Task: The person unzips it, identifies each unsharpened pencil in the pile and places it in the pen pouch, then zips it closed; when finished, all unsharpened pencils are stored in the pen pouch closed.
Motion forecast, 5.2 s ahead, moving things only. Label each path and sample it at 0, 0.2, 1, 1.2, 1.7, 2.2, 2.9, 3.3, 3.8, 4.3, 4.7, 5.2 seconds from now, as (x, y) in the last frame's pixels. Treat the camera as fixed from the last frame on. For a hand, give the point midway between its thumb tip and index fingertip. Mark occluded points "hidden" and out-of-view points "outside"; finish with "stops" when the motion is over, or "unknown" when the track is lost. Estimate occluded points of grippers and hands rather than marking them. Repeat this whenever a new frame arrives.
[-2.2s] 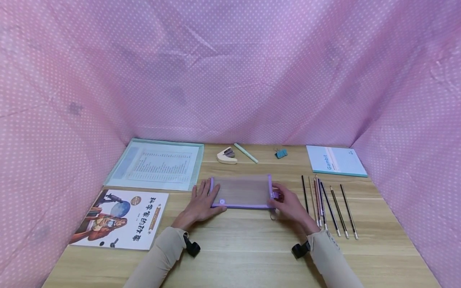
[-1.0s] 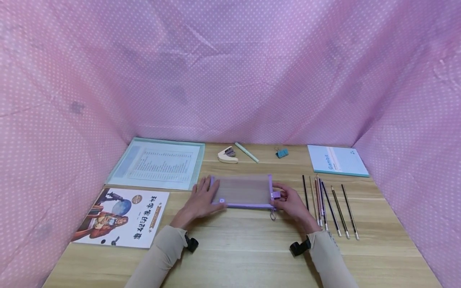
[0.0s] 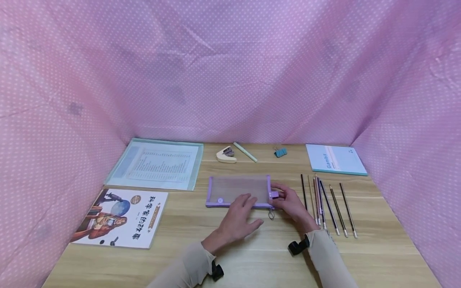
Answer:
left hand: (258, 212) (264, 216) (275, 222) (276, 224) (272, 222) (264, 214) (261, 214) (258, 213) (255, 213) (249, 211) (245, 211) (240, 210)

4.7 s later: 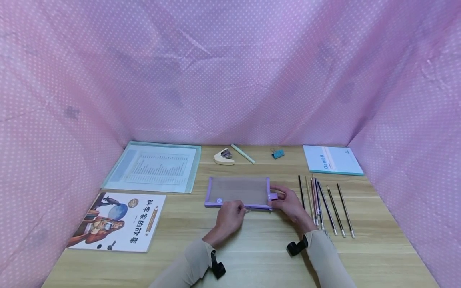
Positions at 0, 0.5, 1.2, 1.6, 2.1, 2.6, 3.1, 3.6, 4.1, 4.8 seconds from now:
left hand: (243, 212) (238, 212) (230, 211) (228, 211) (223, 211) (219, 209) (217, 209) (210, 208) (209, 208) (204, 207)

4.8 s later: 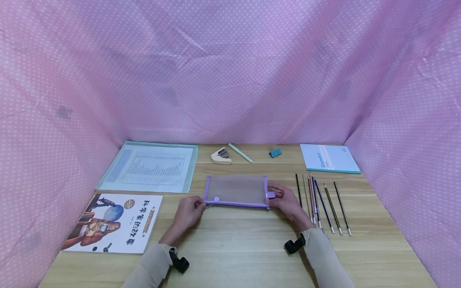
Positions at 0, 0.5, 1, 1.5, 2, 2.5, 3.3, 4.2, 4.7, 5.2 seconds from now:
left hand: (202, 207) (196, 207) (192, 206) (195, 208) (211, 202) (226, 206) (227, 202) (224, 204) (224, 206) (224, 209)

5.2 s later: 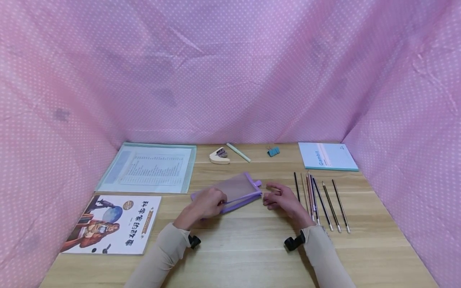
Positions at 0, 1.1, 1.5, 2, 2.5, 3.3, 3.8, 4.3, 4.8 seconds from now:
purple mesh zipper pen pouch: (228, 194) (221, 196) (218, 197) stops
right hand: (266, 191) (297, 186) (306, 185) (326, 189) (346, 194) (342, 202) (343, 203) stops

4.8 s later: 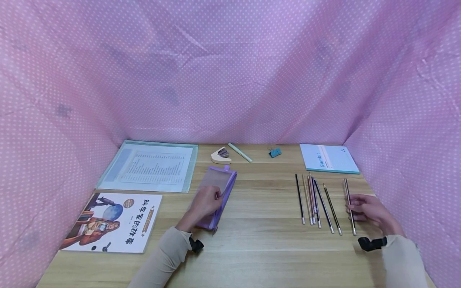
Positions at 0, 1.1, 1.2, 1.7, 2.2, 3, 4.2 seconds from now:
dark striped pencil with white eraser: (350, 206) (339, 200) (337, 200) (322, 197) (307, 196) (284, 196) (260, 198)
right hand: (347, 206) (342, 198) (340, 197) (325, 195) (309, 194) (283, 193) (259, 195)

